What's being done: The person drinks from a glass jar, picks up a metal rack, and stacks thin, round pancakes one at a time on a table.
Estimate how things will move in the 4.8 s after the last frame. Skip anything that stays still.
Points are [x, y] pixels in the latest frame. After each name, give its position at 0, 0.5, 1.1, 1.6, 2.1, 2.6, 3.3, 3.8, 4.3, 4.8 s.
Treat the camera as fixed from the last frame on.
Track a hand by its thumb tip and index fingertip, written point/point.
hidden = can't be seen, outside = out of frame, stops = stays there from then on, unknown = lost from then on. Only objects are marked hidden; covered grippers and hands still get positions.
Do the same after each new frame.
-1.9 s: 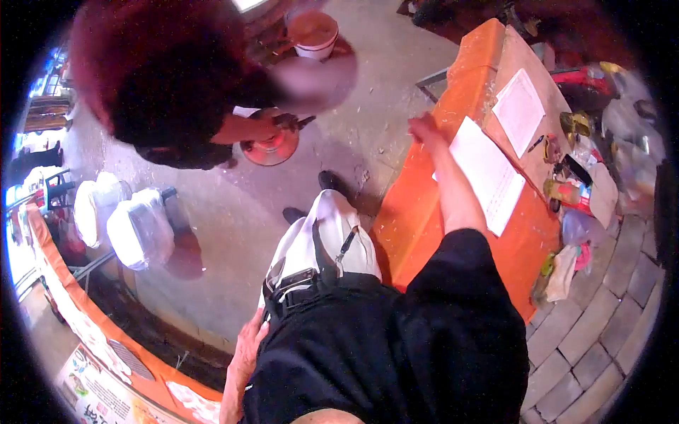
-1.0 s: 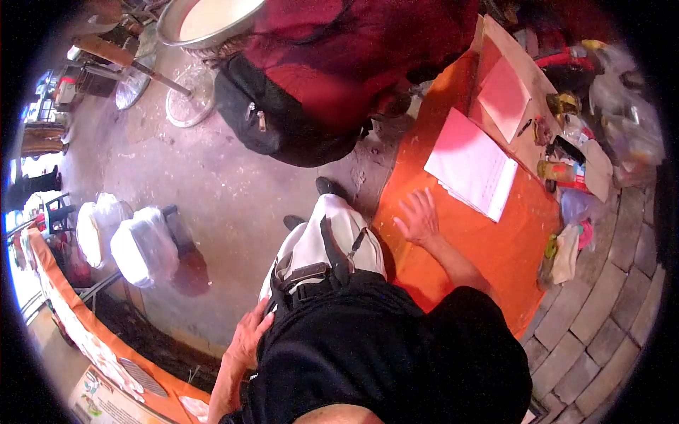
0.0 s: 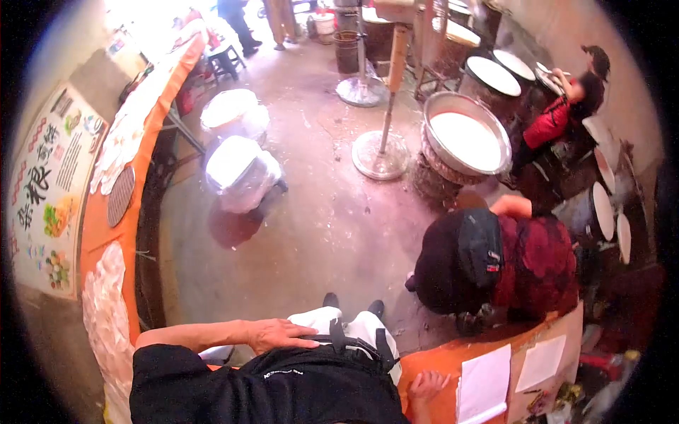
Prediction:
left hand: [281, 364]/[317, 344] [279, 366]/[314, 345] [274, 366]/[310, 344] [274, 366]/[307, 345] [268, 367]/[305, 345] [269, 367]/[301, 344] [266, 366]/[297, 342] [262, 369]/[293, 343] [256, 372]/[279, 340] [248, 367]/[258, 329]
right hand: [421, 374]/[424, 375] [422, 375]/[424, 377] [422, 375]/[426, 378] [419, 373]/[423, 376] [419, 369]/[425, 372] [417, 362]/[424, 363] [414, 362]/[422, 362] [412, 355]/[421, 353] [397, 339]/[406, 336] [379, 322]/[387, 321]

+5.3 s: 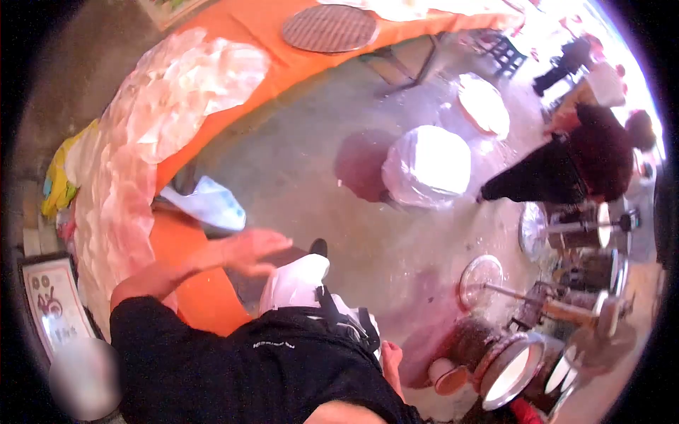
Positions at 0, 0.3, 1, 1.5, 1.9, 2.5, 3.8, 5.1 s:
round slatted metal rack: [330, 29] [330, 29] [326, 28] [363, 51] [424, 86] outside outside [376, 24]
left hand: [274, 276]/[289, 245] [258, 179]/[258, 156] [208, 132]/[207, 116] [289, 72]/[298, 58] [358, 65]/[360, 57] [325, 25]/[327, 25] [420, 12]/[413, 3] [313, 17]/[314, 22]
right hand: [384, 341]/[384, 344] [402, 286]/[403, 290] [354, 45]/[355, 56] [394, 88]/[393, 88] [443, 139]/[441, 140] [398, 24]/[394, 28] [480, 75]/[476, 80] [407, 47]/[405, 49]

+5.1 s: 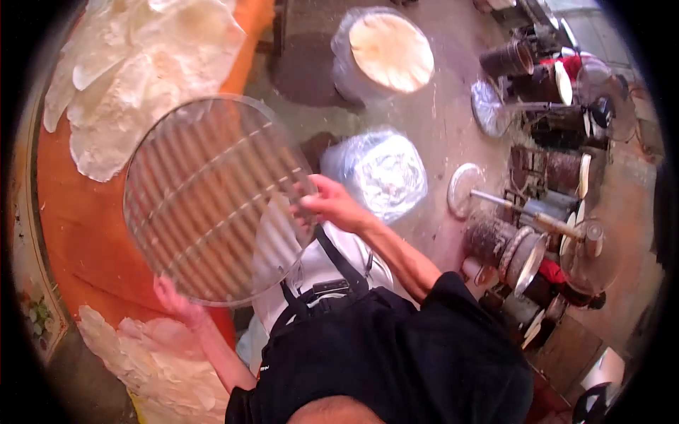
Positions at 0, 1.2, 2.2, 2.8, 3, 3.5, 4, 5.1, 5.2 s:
round slatted metal rack: [220, 199] [372, 214] stops
thin round pancake: hidden outside [139, 323] [134, 258] [134, 258] [134, 258] hidden hidden hidden
thin round pancake: hidden hidden [153, 353] [162, 377] [170, 379] [118, 396] [129, 349] hidden hidden
thin round pancake: hidden hidden hidden hidden [152, 341] [152, 341] [153, 356] [129, 307] [135, 303]
left hand: [160, 279]/[163, 267] outside [213, 371]/[196, 373] [201, 393]/[192, 389] [220, 383]/[205, 376] [207, 391]/[194, 391] [178, 368]/[170, 356] [138, 332]/[129, 328] [154, 330]/[143, 326]
right hand: [303, 200]/[295, 188] [245, 321]/[241, 315] [123, 337]/[127, 335] [187, 389]/[194, 377] [196, 373]/[198, 368] [107, 396]/[100, 391] [123, 347]/[117, 342] [178, 313]/[164, 317] [191, 313]/[178, 312]

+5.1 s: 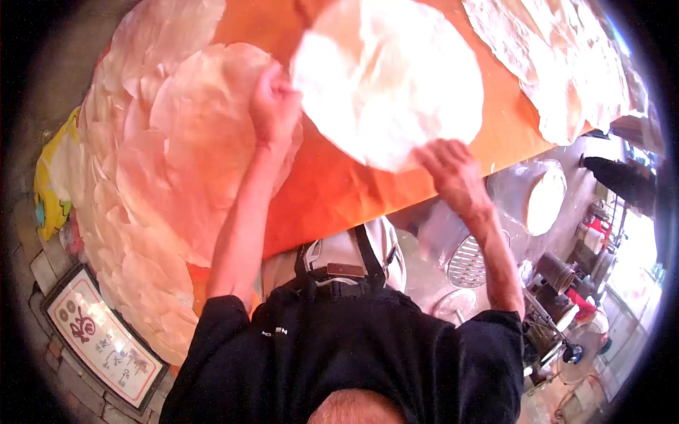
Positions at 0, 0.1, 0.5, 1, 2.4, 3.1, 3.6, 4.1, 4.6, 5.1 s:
thin round pancake: [387, 83] [378, 88] [303, 153] stops
thin round pancake: [217, 114] [217, 114] [214, 122] [219, 134] hidden hidden hidden hidden hidden hidden
thin round pancake: hidden hidden hidden hidden [203, 198] [180, 202] [288, 50] hidden hidden hidden
thin round pancake: hidden hidden hidden hidden hidden [126, 178] [109, 191] [242, 82] [295, 53] [295, 53]
thin round pancake: hidden hidden hidden hidden hidden hidden hidden [164, 146] [168, 139] [164, 166]
left hand: [298, 91]/[287, 72] [296, 115]/[289, 95] [265, 159]/[255, 141] [197, 203]/[184, 193] [186, 230]/[172, 223] [154, 203]/[150, 200] [144, 219]/[141, 217] [214, 206]/[197, 194] [205, 204]/[183, 186] [210, 230]/[202, 223]
right hand: [439, 172]/[421, 152] [416, 179]/[410, 163] [289, 125]/[295, 94] [218, 64]/[227, 59] [285, 48]/[256, 37] [205, 175]/[204, 168] [258, 133]/[275, 127] [253, 33]/[237, 21] [229, 128]/[236, 122] [165, 140]/[181, 141]

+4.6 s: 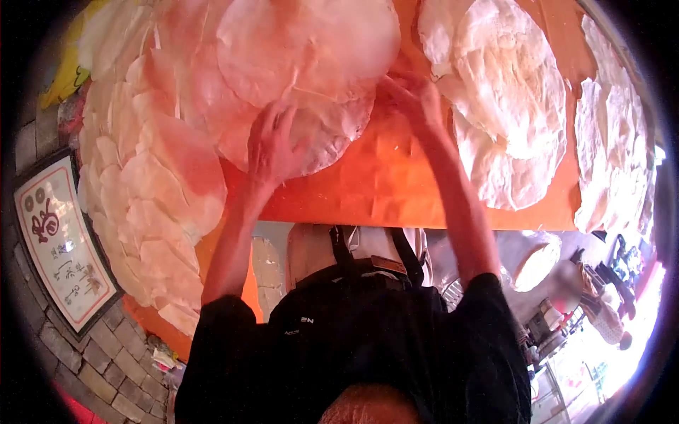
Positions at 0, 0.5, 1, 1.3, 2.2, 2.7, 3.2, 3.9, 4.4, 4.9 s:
thin round pancake: [308, 45] [337, 72] [470, 83] [504, 93] [504, 93] [504, 93] hidden hidden hidden hidden
thin round pancake: hidden hidden hidden hidden outside outside [551, 87] hidden hidden hidden
thin round pancake: hidden hidden hidden hidden hidden outside outside [491, 71] [491, 71] hidden
thin round pancake: hidden hidden [266, 80] [266, 80] [266, 80] [266, 80] [266, 80] [275, 83] [262, 77] [532, 96]
left hand: [309, 139]/[295, 106] [317, 174]/[315, 162] [350, 137]/[349, 126] [343, 70]/[343, 55] outside outside unknown
right hand: [389, 80]/[389, 78] [405, 54]/[413, 70] [608, 77]/[605, 46] [458, 136]/[464, 109] outside unknown

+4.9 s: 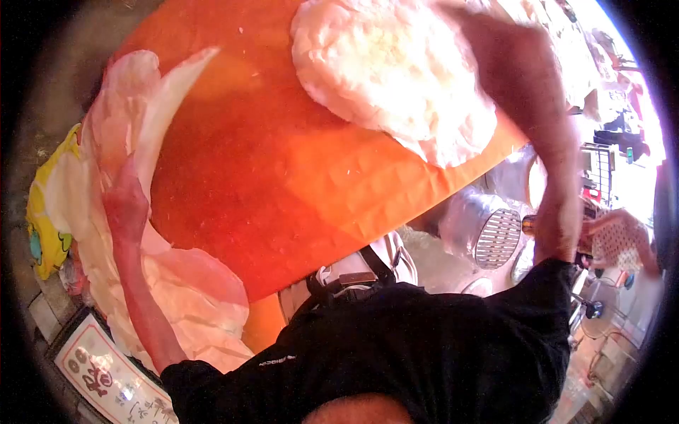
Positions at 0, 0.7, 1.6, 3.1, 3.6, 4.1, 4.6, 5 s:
thin round pancake: [154, 117] [265, 169] hidden hidden hidden hidden hidden hidden
thin round pancake: hidden hidden [376, 74] [337, 61] [337, 61] hidden hidden hidden
thin round pancake: hidden hidden hidden [183, 167] [181, 193] [197, 120] [374, 34] [368, 58]
thin round pancake: hidden hidden hidden hidden [214, 146] [387, 62] hidden hidden
left hand: [133, 177]/[134, 156] [288, 245]/[285, 219] outside [215, 204]/[214, 193] [187, 251]/[180, 241] [134, 191]/[123, 170] [252, 4]/outside [187, 125]/[176, 118]
right hand: [467, 47]/[444, 15] [329, 141]/[312, 125] [403, 154]/[402, 138] [202, 113]/[206, 121] [216, 122]/[215, 120] outside [416, 159]/[420, 133] [362, 201]/[355, 180]

